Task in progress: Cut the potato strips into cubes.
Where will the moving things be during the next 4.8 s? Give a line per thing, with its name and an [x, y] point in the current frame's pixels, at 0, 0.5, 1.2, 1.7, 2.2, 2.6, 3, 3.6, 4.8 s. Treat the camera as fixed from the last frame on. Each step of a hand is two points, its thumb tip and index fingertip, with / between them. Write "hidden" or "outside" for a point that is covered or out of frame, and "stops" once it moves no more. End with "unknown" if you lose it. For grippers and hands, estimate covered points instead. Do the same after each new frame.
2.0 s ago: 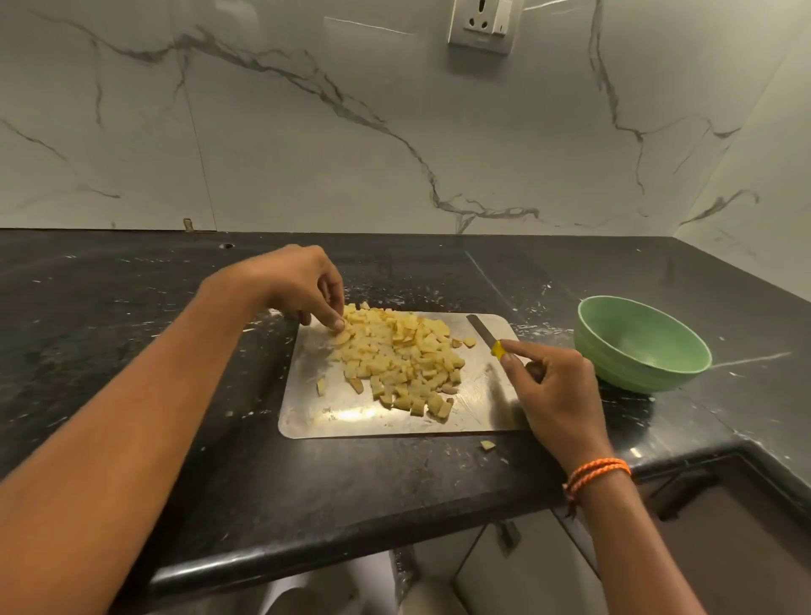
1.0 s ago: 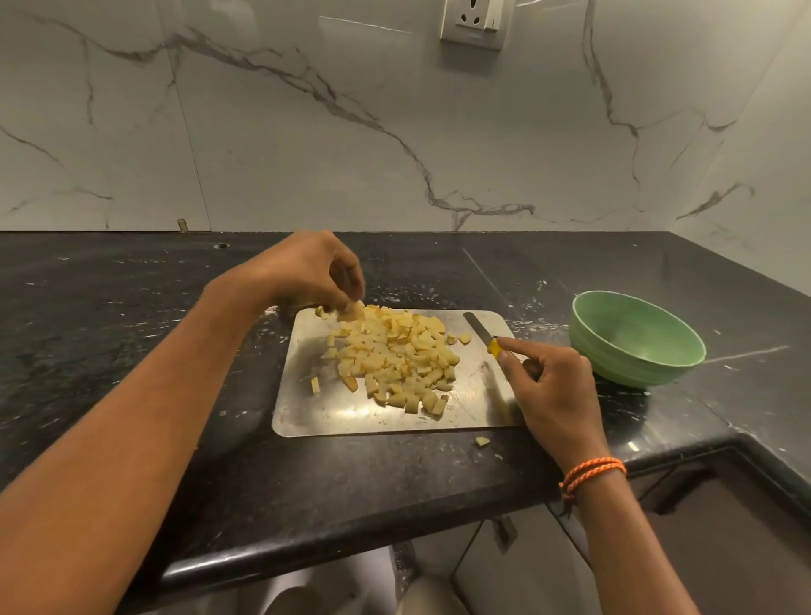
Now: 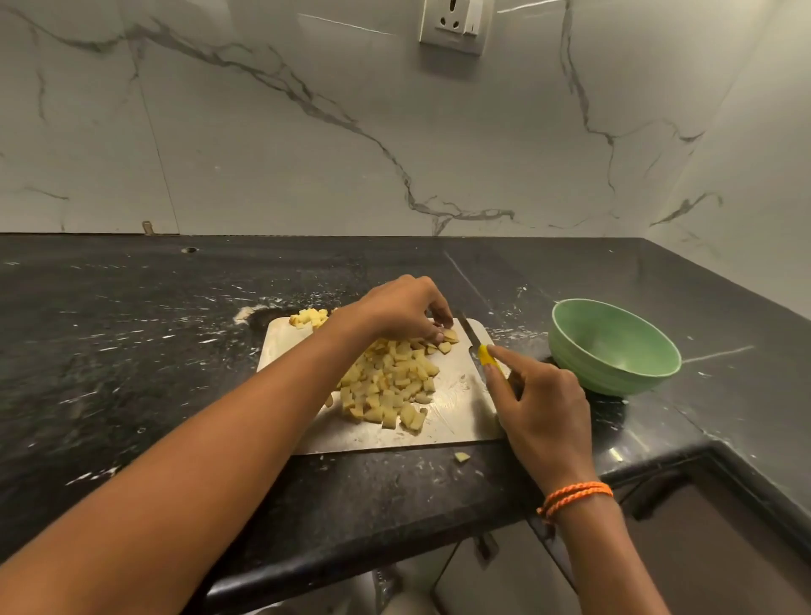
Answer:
yellow-handled knife: [484, 354] [492, 362] [478, 363] [488, 349] [488, 357] [474, 352] [472, 359] [492, 391] [474, 357]
short potato strip: [447, 335] [447, 335] [442, 335] [456, 336] [455, 335] [451, 332] [449, 334] [453, 337] [378, 329]
left hand: [444, 335]/[452, 320] [435, 334]/[448, 321] [437, 332]/[454, 324] [454, 334]/[453, 321] [454, 331]/[454, 320] [443, 322]/[444, 314] [450, 330]/[490, 303] [456, 335]/[478, 304] [380, 331]/[381, 321]
right hand: [488, 364]/[489, 337] [501, 380]/[496, 352] [487, 381]/[481, 355] [492, 356]/[491, 334] [496, 365]/[495, 343] [473, 362]/[476, 338] [468, 367]/[469, 351] [492, 412]/[490, 380] [483, 368]/[483, 347]

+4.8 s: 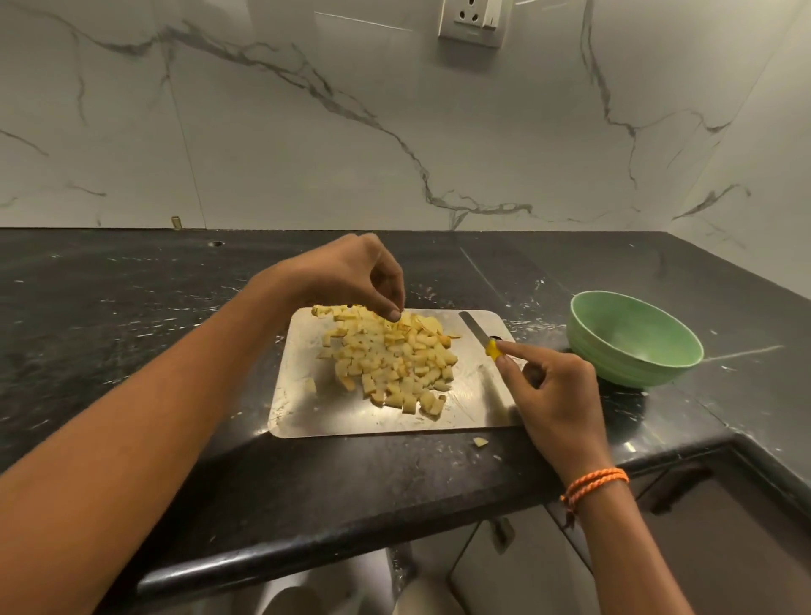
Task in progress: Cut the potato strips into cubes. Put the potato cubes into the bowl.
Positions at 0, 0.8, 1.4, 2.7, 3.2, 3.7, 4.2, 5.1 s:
yellow-handled knife: [492, 346] [499, 349] hidden [509, 359] stops
pile of potato cubes: [392, 358] [392, 358] [393, 305] [409, 286] [386, 302] [414, 342] [420, 307] [415, 338]
left hand: [400, 320]/[401, 311] [360, 287]/[355, 290] [358, 277]/[377, 289] [357, 270]/[380, 278] [347, 284]/[366, 283] [369, 295]/[383, 296] [362, 278]/[385, 277] [368, 282]/[383, 287]
right hand: [502, 357]/[501, 336] [505, 357]/[503, 339] [407, 306]/[383, 305] [448, 300]/[425, 291] [381, 308]/[395, 284] [383, 329]/[381, 325] [426, 267]/[426, 281] [572, 302]/[571, 312]

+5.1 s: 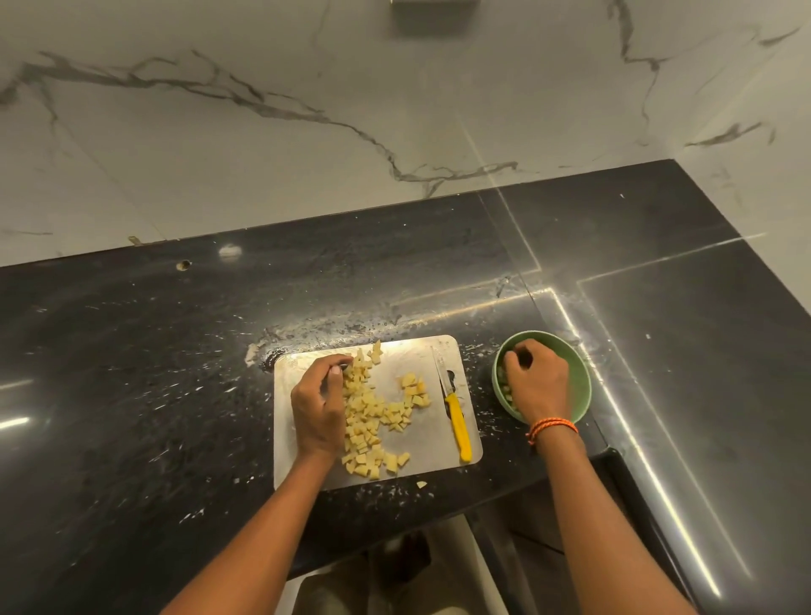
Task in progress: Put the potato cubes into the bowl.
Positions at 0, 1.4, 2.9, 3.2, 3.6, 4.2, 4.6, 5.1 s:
pile of potato cubes: [374, 416] [356, 417] [368, 414] [368, 414] [366, 397] [369, 395] [372, 396] [374, 400]
small potato cube: [421, 484] [421, 484] [416, 482] [404, 451] hidden hidden hidden hidden
left hand: [332, 366]/[347, 356] [313, 359]/[328, 342] [334, 366]/[346, 355] [334, 366]/[346, 357] [324, 366]/[339, 350] [343, 362]/[354, 344] [337, 364]/[351, 348] [331, 366]/[346, 352]
right hand: [514, 353]/[511, 362] [370, 352]/[357, 341] [415, 479]/[426, 475] [408, 443]/[412, 445] [346, 474]/[344, 440] [381, 359]/[378, 338] [406, 379]/[402, 362] [423, 384]/[411, 369]

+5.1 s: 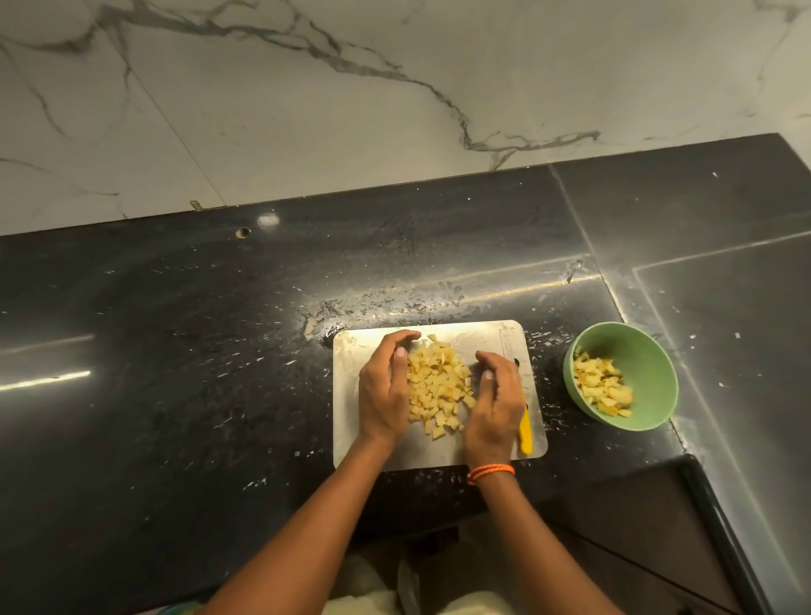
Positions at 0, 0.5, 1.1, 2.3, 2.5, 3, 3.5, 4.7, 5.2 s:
pile of potato cubes: [438, 384] [438, 384] [423, 378] [464, 365] [530, 351] [598, 369] [604, 381] stops
left hand: [397, 346]/[411, 332] [402, 345]/[419, 332] [392, 339]/[406, 319] [389, 346]/[403, 335] [388, 345]/[402, 336] [390, 344]/[405, 336] [391, 345]/[405, 337] [372, 342]/[382, 315] [378, 346]/[391, 322]
right hand: [491, 371]/[479, 354] [513, 337]/[504, 319] [399, 396]/[422, 337] [465, 332]/[456, 348] [532, 320]/[527, 330] [597, 358]/[608, 344] [495, 317]/[478, 359] [401, 363]/[395, 348] [416, 394]/[412, 391]

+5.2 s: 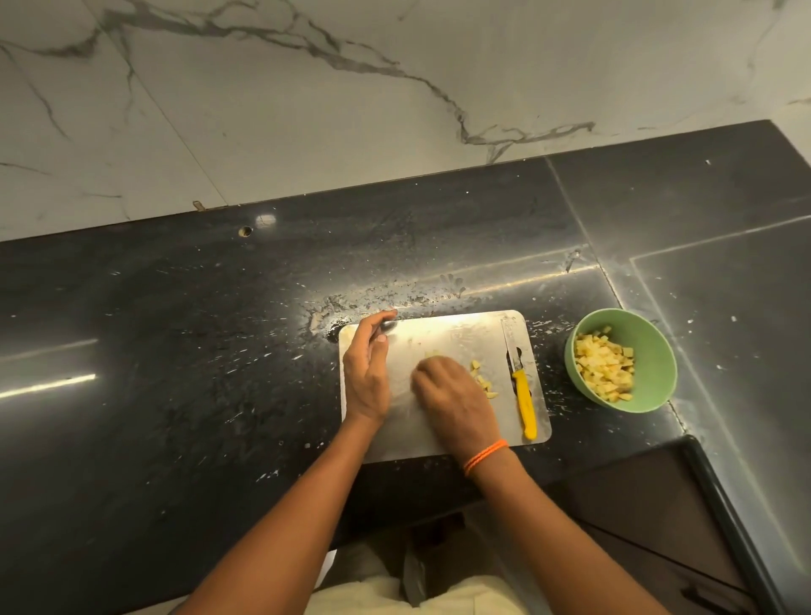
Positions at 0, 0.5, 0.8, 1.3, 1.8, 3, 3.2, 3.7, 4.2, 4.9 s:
left hand: [383, 338]/[396, 314] [439, 350]/[452, 331] [392, 334]/[408, 317] [403, 348]/[415, 332] [403, 350]/[416, 336] [420, 333]/[438, 326] [418, 338]/[435, 330] [430, 350]/[448, 332] [423, 349]/[445, 334] [418, 351]/[439, 334]
right hand: [421, 384]/[417, 382] [449, 351]/[446, 338] [413, 379]/[439, 337] [425, 369]/[427, 367] [500, 320]/[498, 346] [460, 353]/[466, 373] [477, 363]/[480, 371] [542, 408]/[555, 380] [544, 396]/[552, 372] [513, 378]/[510, 363]

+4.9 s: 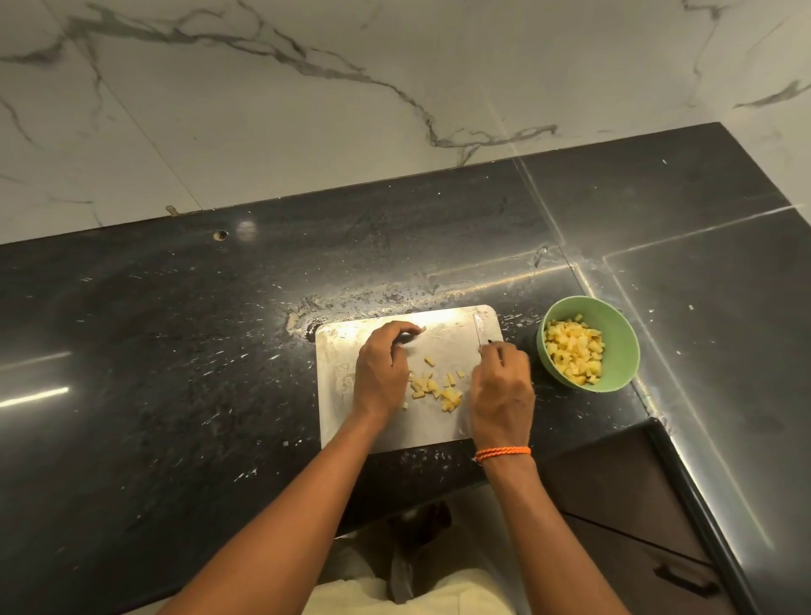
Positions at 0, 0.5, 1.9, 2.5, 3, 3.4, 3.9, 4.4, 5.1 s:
left hand: [393, 346]/[413, 329] [399, 354]/[425, 338] [371, 343]/[392, 328] [381, 349]/[396, 335] [383, 351]/[396, 338] stops
right hand: [484, 369]/[481, 354] [461, 377]/[446, 369] [397, 377]/[427, 355] [415, 371]/[422, 380] [527, 291]/[520, 324] [576, 306]/[587, 314] [422, 385]/[426, 380] [426, 388]/[446, 393] [453, 434]/[431, 394]

